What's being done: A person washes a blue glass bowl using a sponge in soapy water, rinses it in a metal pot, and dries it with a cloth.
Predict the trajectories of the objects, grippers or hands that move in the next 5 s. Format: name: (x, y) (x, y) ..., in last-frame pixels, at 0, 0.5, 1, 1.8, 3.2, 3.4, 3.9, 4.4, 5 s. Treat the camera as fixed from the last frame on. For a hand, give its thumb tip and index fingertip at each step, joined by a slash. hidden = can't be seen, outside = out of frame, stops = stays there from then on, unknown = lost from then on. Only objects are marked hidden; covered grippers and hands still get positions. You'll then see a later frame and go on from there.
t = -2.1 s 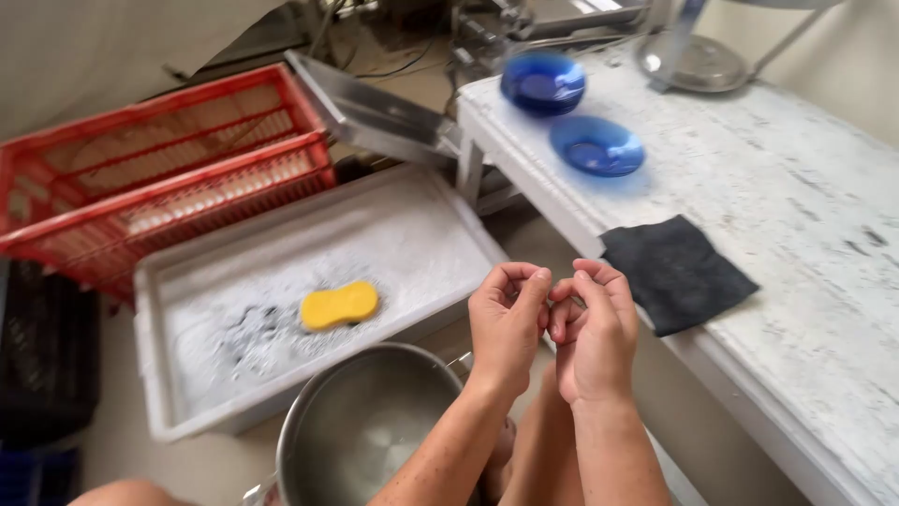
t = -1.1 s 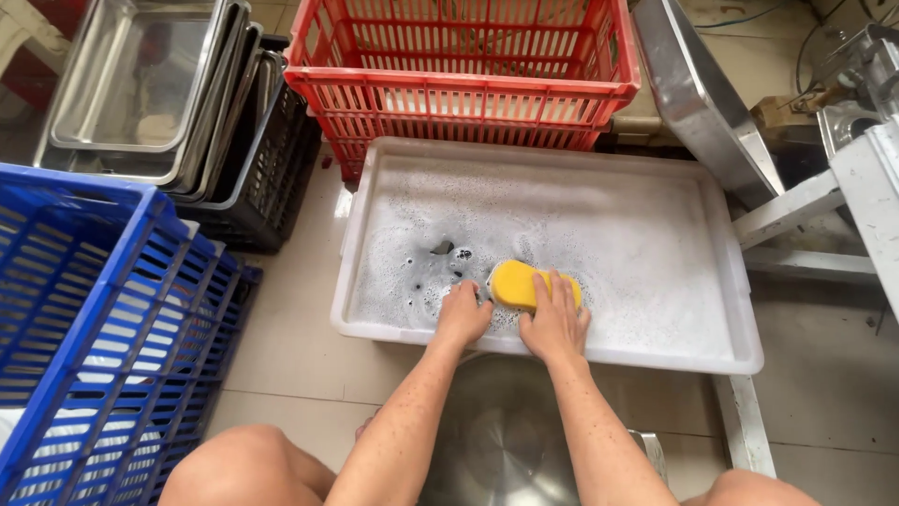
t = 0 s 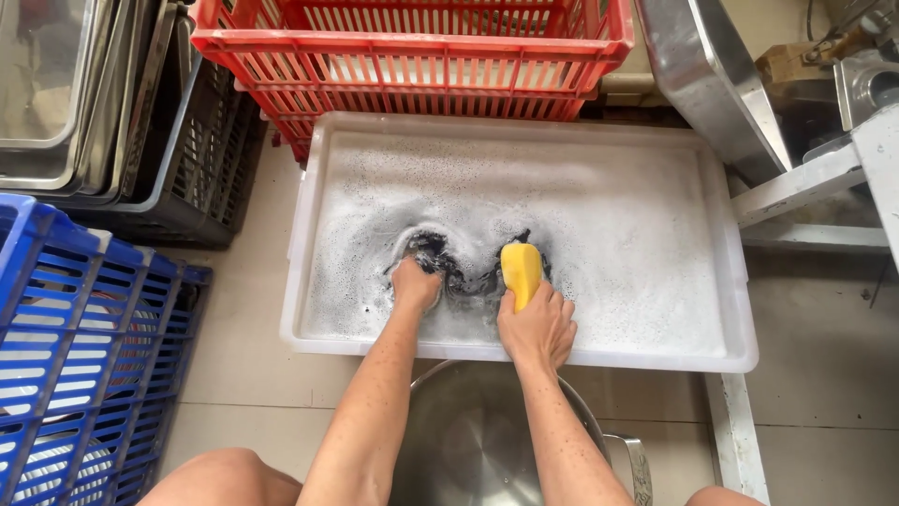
yellow sponge: (521, 273) (522, 273) (528, 287) (605, 332) (542, 369) (531, 434) (564, 373) (548, 432) (541, 413)
blue glass bowl: hidden hidden (436, 240) (496, 258) (581, 226) (527, 205) (545, 217) (508, 218) (576, 246)
left hand: (440, 278)/(424, 270) (434, 271)/(417, 261) (418, 259)/(419, 261) (505, 295)/(491, 222) (423, 182)/(543, 194) (397, 152)/(505, 176) (467, 187)/(528, 193) (442, 174)/(470, 158) (430, 189)/(550, 195)
right hand: (510, 293)/(537, 290) (511, 292)/(535, 290) (519, 297)/(539, 273) (535, 278)/(559, 196) (512, 278)/(488, 231) (514, 314)/(482, 287) (536, 295)/(506, 262) (552, 326)/(507, 299) (510, 297)/(488, 246)

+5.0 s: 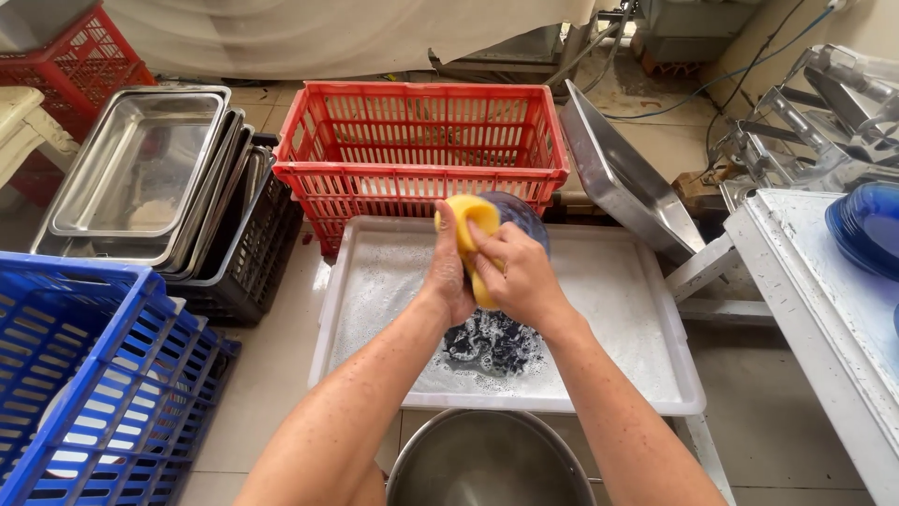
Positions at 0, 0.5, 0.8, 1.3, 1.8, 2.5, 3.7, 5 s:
yellow sponge: (473, 239) (517, 217) (481, 252) (553, 221) (572, 223) (550, 196) (483, 231) (522, 216)
blue glass bowl: (507, 235) (490, 250) (493, 229) (487, 231) (517, 235) (522, 256) (468, 224) (475, 218)
left hand: (433, 201)/(495, 216) (458, 211)/(473, 209) (441, 202)/(461, 206) (466, 229)/(447, 214) (523, 286)/(528, 245) (528, 264)/(532, 268) (425, 197)/(474, 207) (421, 190)/(461, 192)
right hand: (473, 254)/(461, 229) (521, 243)/(514, 206) (486, 268)/(468, 251) (559, 214)/(560, 188) (559, 215)/(573, 212) (542, 213)/(550, 179) (470, 261)/(472, 211) (511, 238)/(531, 193)

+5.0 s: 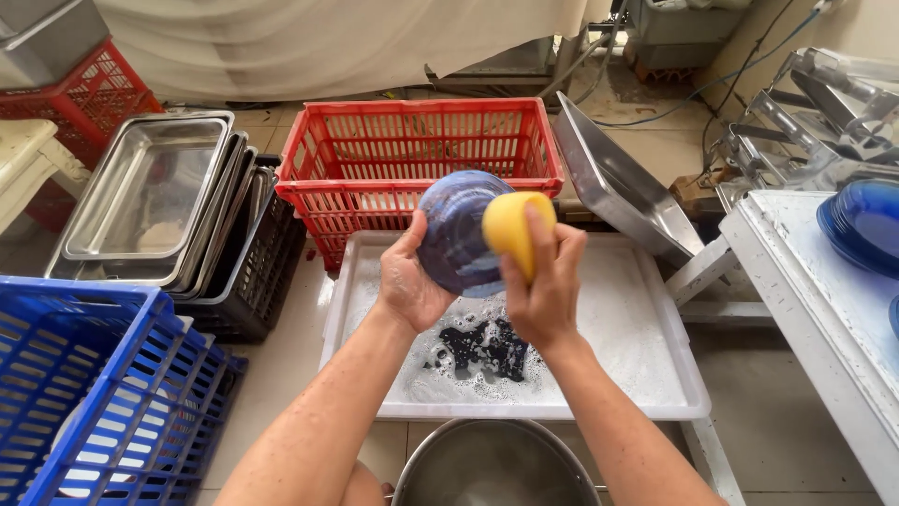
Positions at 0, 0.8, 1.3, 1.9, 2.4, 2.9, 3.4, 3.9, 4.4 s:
yellow sponge: (515, 231) (504, 236) (512, 244) (531, 232) (507, 243) (516, 243) (522, 258) (462, 263) (528, 236)
blue glass bowl: (469, 233) (487, 290) (453, 245) (489, 270) (480, 271) (486, 287) (458, 241) (478, 239) (491, 269)
left hand: (415, 206)/(455, 208) (497, 272)/(500, 276) (408, 212)/(440, 217) (475, 234)/(501, 255) (465, 233)/(490, 246) (485, 244)/(505, 267) (406, 208)/(446, 211) (395, 222)/(474, 238) (485, 247)/(501, 254)
right hand: (505, 252)/(523, 208) (492, 250)/(499, 215) (499, 265)/(522, 221) (528, 239)/(537, 205) (497, 265)/(508, 220) (504, 261)/(512, 221) (511, 276)/(537, 230) (454, 291)/(447, 248) (530, 240)/(533, 209)

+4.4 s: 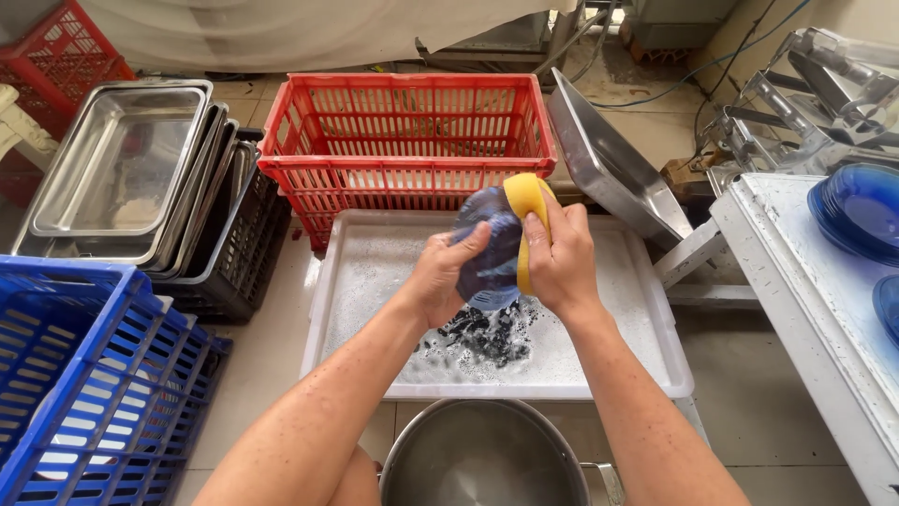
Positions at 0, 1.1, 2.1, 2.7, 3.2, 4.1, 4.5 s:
yellow sponge: (528, 214) (534, 239) (460, 246) (487, 233) (531, 222) (504, 220) (549, 253)
blue glass bowl: (490, 247) (475, 230) (472, 214) (477, 223) (491, 265) (476, 242) (503, 232)
left hand: (485, 225)/(500, 232) (434, 192)/(468, 204) (415, 191)/(457, 198) (448, 197)/(475, 210) (497, 249)/(505, 257) (466, 210)/(480, 225) (504, 271)/(526, 248)
right hand: (530, 218)/(534, 187) (531, 236)/(546, 210) (459, 283)/(452, 232) (477, 268)/(487, 211) (525, 240)/(536, 195) (505, 243)/(510, 196) (540, 239)/(545, 221)

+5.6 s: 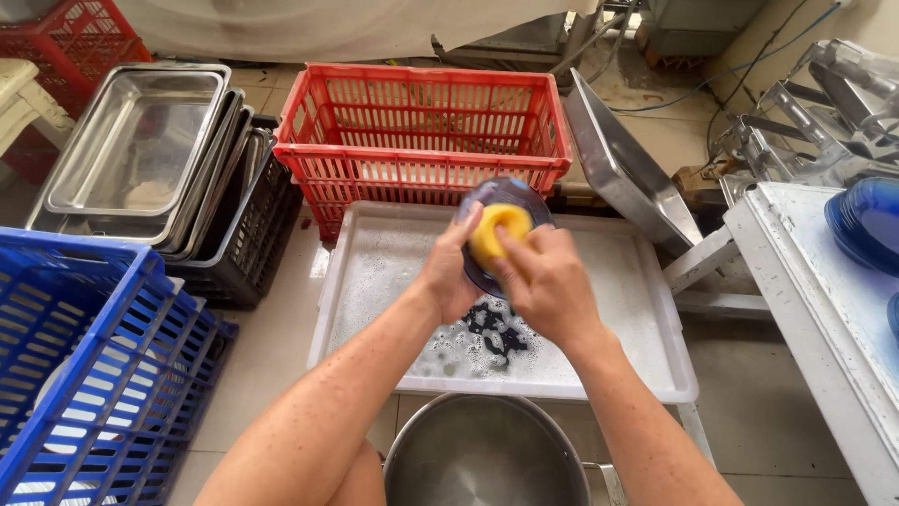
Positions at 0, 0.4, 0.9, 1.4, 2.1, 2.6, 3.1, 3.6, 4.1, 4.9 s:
yellow sponge: (500, 235) (511, 233) (530, 214) (488, 269) (535, 233) (533, 229) (525, 243) (535, 220) (523, 225) (488, 304)
blue glass bowl: (504, 233) (505, 254) (512, 261) (511, 223) (492, 223) (484, 216) (492, 225) (490, 228) (496, 234) (446, 225)
left hand: (476, 207)/(484, 195) (485, 217)/(493, 208) (487, 206)/(522, 223) (422, 174)/(504, 183) (464, 191)/(481, 172) (451, 179)/(473, 156) (453, 189)/(478, 170) (461, 188)/(488, 173) (464, 196)/(486, 188) (421, 212)/(434, 187)
right hand: (499, 258)/(501, 233) (508, 255)/(505, 233) (522, 236)/(535, 198) (487, 285)/(479, 252) (536, 256)/(535, 223) (531, 251)/(533, 227) (523, 264)/(526, 246) (534, 242)/(533, 212) (523, 249)/(524, 218) (496, 320)/(487, 296)

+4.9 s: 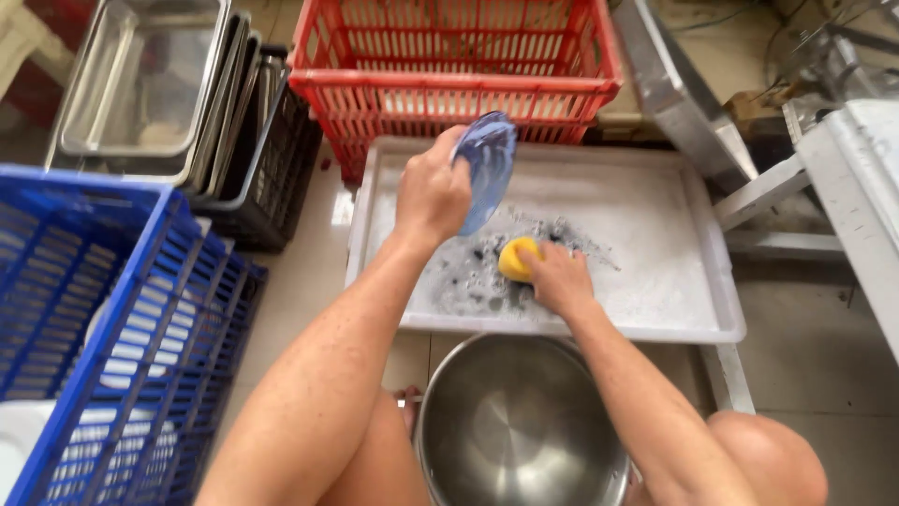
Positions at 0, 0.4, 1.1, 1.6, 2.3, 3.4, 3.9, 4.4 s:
yellow sponge: (520, 259) (534, 257) (558, 254) stops
blue glass bowl: (483, 173) (517, 233) (508, 389) (520, 405) (514, 395) (493, 376) (513, 383) (502, 386)
left hand: (455, 158)/(469, 127) (492, 221)/(515, 188) (481, 392)/(472, 360) (530, 416)/(532, 384) (487, 374)/(492, 369) (462, 356)/(489, 363) (466, 359)/(489, 365) (471, 362)/(500, 370)
right hand: (528, 276)/(518, 251) (524, 271)/(519, 227) (526, 396)/(525, 390) (540, 388)/(524, 397) (530, 390)/(550, 382) (492, 394)/(511, 369) (476, 397)/(476, 370) (496, 392)/(520, 359)

